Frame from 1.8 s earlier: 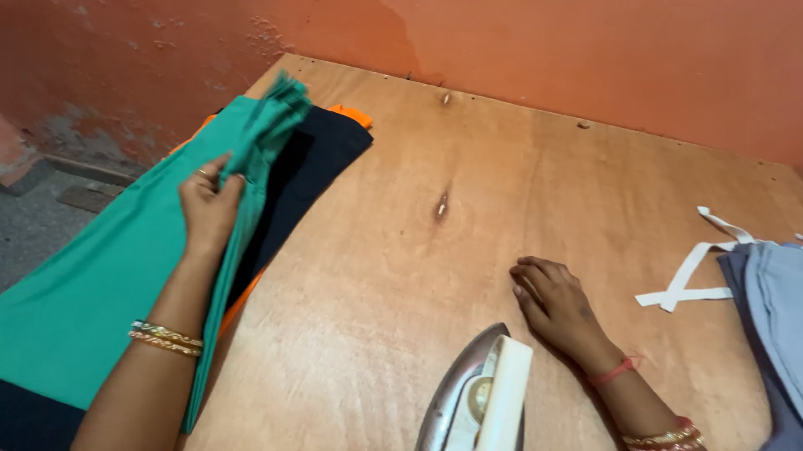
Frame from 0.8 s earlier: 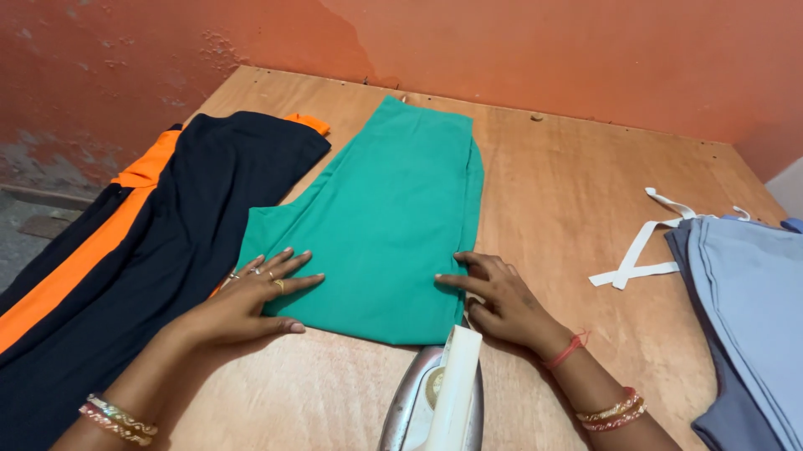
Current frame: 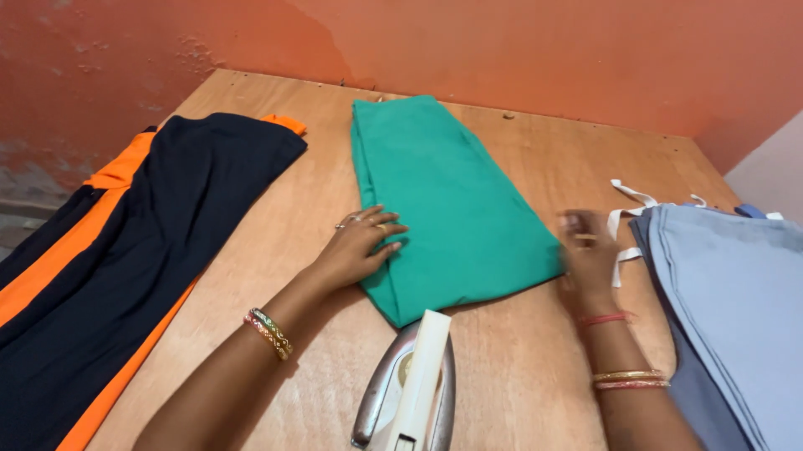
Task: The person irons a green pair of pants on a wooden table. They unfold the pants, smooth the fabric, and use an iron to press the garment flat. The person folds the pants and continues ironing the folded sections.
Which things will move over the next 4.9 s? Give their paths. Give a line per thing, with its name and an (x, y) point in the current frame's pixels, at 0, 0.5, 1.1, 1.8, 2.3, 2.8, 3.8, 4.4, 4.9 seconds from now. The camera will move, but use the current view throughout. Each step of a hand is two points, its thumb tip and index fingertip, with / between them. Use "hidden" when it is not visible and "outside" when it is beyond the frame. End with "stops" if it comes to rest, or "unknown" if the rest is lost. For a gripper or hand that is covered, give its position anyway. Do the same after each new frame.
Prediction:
green pants: (445, 207) (441, 197) (494, 184) (454, 189) (402, 267) (394, 235) (531, 281) (414, 253) (333, 268)
left hand: (399, 247)/(406, 229) (388, 243)/(390, 233) (430, 219)/(431, 181) (395, 227)/(391, 217) (262, 250)/(241, 238) (269, 253)/(252, 250) (306, 313)/(328, 279) (222, 123)/(234, 115) (168, 272)/(185, 220)
right hand: (563, 223)/(564, 221) (494, 275)/(455, 259) (507, 267)/(521, 234) (527, 272)/(519, 251) (485, 302)/(472, 289) (290, 310)/(296, 249) outside (756, 315)/(757, 299) (628, 304)/(645, 265)

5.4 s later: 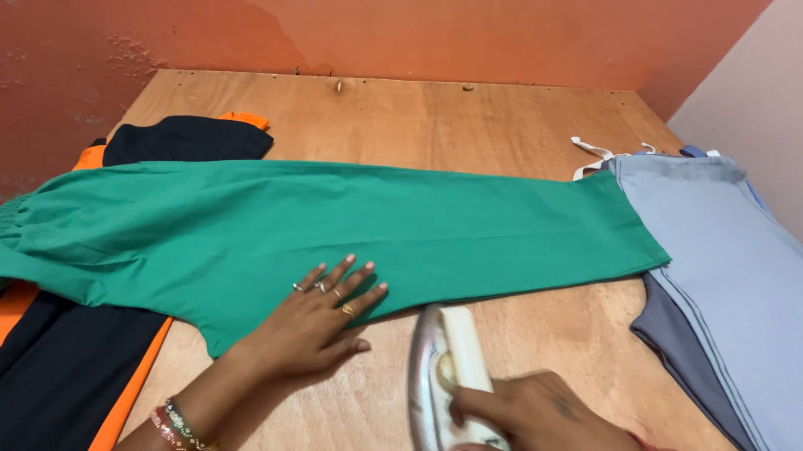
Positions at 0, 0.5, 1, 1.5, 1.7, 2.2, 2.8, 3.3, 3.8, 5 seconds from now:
silver iron with white handle: (452, 382) (513, 337) (419, 235) (441, 273) (518, 219) (472, 261) (577, 244) (610, 247) (577, 211) (446, 259)
left hand: (370, 344)/(382, 285) (398, 233)/(396, 215) (385, 217)/(389, 198) (383, 228)/(380, 197) (383, 229)/(379, 200) (403, 249)/(406, 216) (408, 249)/(404, 218) (412, 245)/(407, 213) (410, 248)/(405, 216) (387, 224)/(395, 194)
right hand: (466, 446)/(468, 420) (551, 366)/(538, 352) (421, 253)/(414, 221) (466, 297)/(445, 260) (524, 233)/(519, 203) (495, 289)/(487, 224) (588, 261)/(602, 208) (617, 259)/(637, 207) (581, 210)/(602, 168) (463, 283)/(460, 222)

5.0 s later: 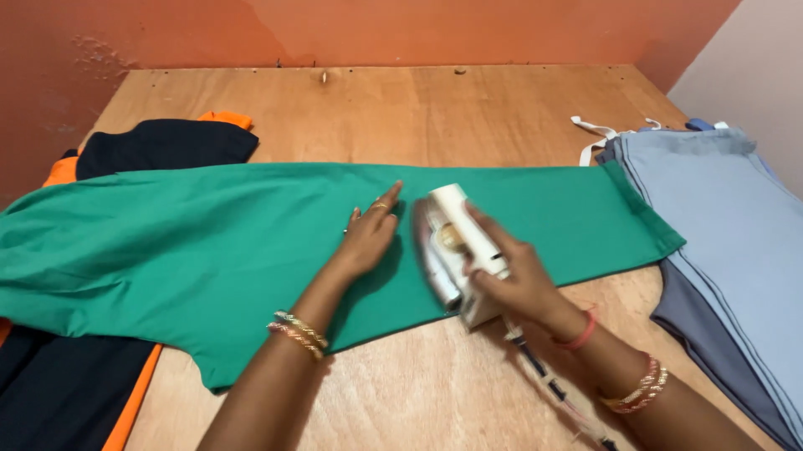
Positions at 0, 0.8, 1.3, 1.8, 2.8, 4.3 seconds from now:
silver iron with white handle: (458, 251) (413, 245) (331, 235) (326, 196) (275, 292) (578, 252)
left hand: (393, 218)/(399, 185) (309, 245)/(310, 209) (271, 231)/(263, 200) (251, 209)/(260, 200) (185, 180)/(247, 184) (345, 261)/(338, 226)
right hand: (479, 275)/(471, 211) (428, 266)/(431, 200) (339, 257)/(343, 185) (321, 206)/(331, 146) (294, 318)/(279, 244) (584, 267)/(596, 216)

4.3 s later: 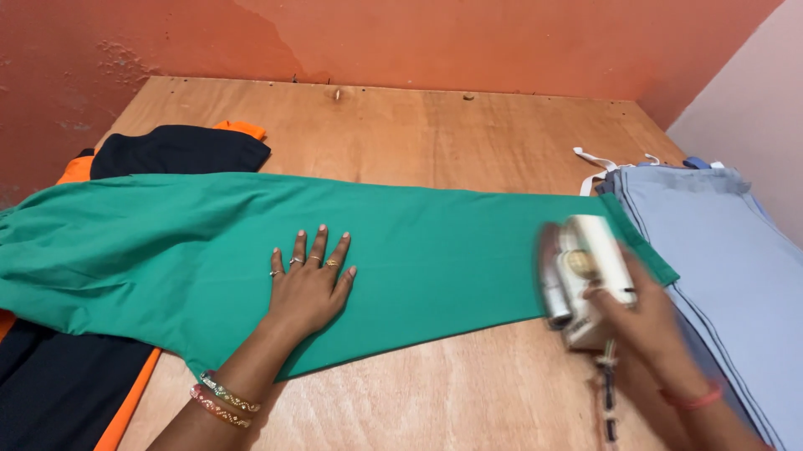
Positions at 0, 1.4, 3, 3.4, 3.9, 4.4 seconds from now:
green pants: (307, 263) (307, 263) (471, 269) (477, 272) (469, 271) (430, 272)
silver iron with white handle: (583, 276) (455, 408) (455, 408) (466, 434) (611, 403) (459, 261)
left hand: (351, 271)/(346, 236) (354, 269)/(348, 234) (428, 329)/(439, 306) (393, 374)/(409, 350) (424, 443)/(452, 386) (335, 329)/(337, 285)
right hand: (589, 292)/(602, 241) (642, 261)/(663, 256) (789, 200)/(794, 172) outside/(482, 396) (672, 421)/(643, 360) (478, 267)/(474, 215)

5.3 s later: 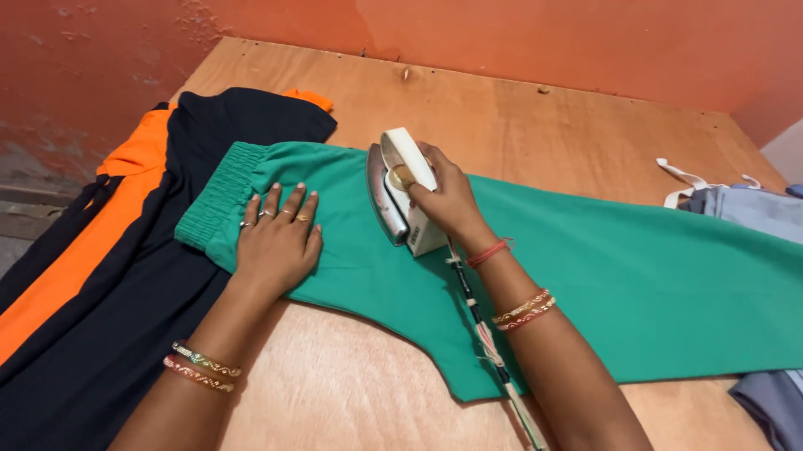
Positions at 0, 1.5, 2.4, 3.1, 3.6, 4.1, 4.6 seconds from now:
silver iron with white handle: (404, 190) (355, 261) (502, 235) (395, 271) (524, 244) (569, 240) (580, 320)
left hand: (314, 228)/(312, 195) (249, 181)/(305, 188) (326, 255)/(308, 188) (321, 250)/(316, 204) (408, 203)/(397, 184) (466, 255)/(460, 221) (466, 258)/(459, 219)
right hand: (413, 186)/(410, 143) (383, 249)/(344, 217) (521, 229)/(514, 191) (423, 268)/(400, 217) (539, 240)/(535, 192) (585, 231)/(586, 190) (616, 329)/(602, 276)

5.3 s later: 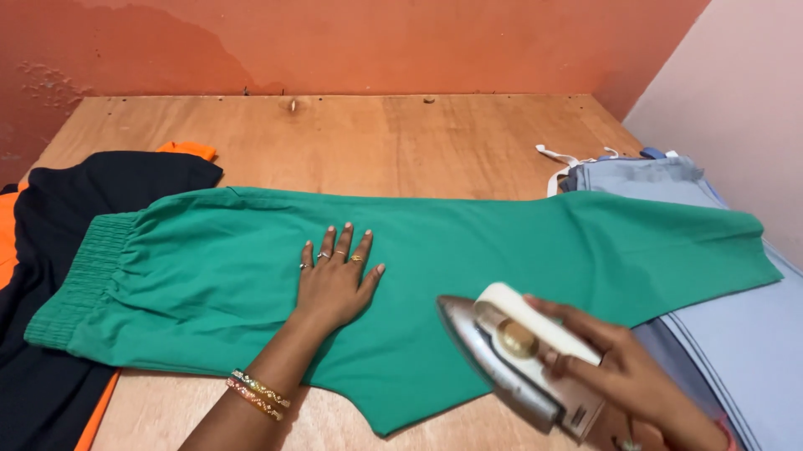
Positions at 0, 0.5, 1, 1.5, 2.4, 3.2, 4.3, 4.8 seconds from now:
green pants: (427, 288) (427, 288) (427, 288) (417, 279) (418, 284) (382, 302) (306, 289) (298, 284)
silver iron with white handle: (527, 357) (584, 338) (589, 407) stops
left hand: (379, 267)/(367, 230) (376, 269)/(362, 234) (386, 284)/(364, 251) (436, 332)/(426, 278) (412, 275)/(425, 249) (397, 248)/(381, 220) (65, 250)/(58, 242) (434, 324)/(438, 267)
right hand: (553, 362)/(534, 305) (616, 340)/(594, 287) (675, 383)/(634, 328) (747, 249)/(776, 261) (705, 201)/(734, 184) (579, 267)/(563, 263) (605, 244)/(591, 235) (672, 391)/(630, 353)

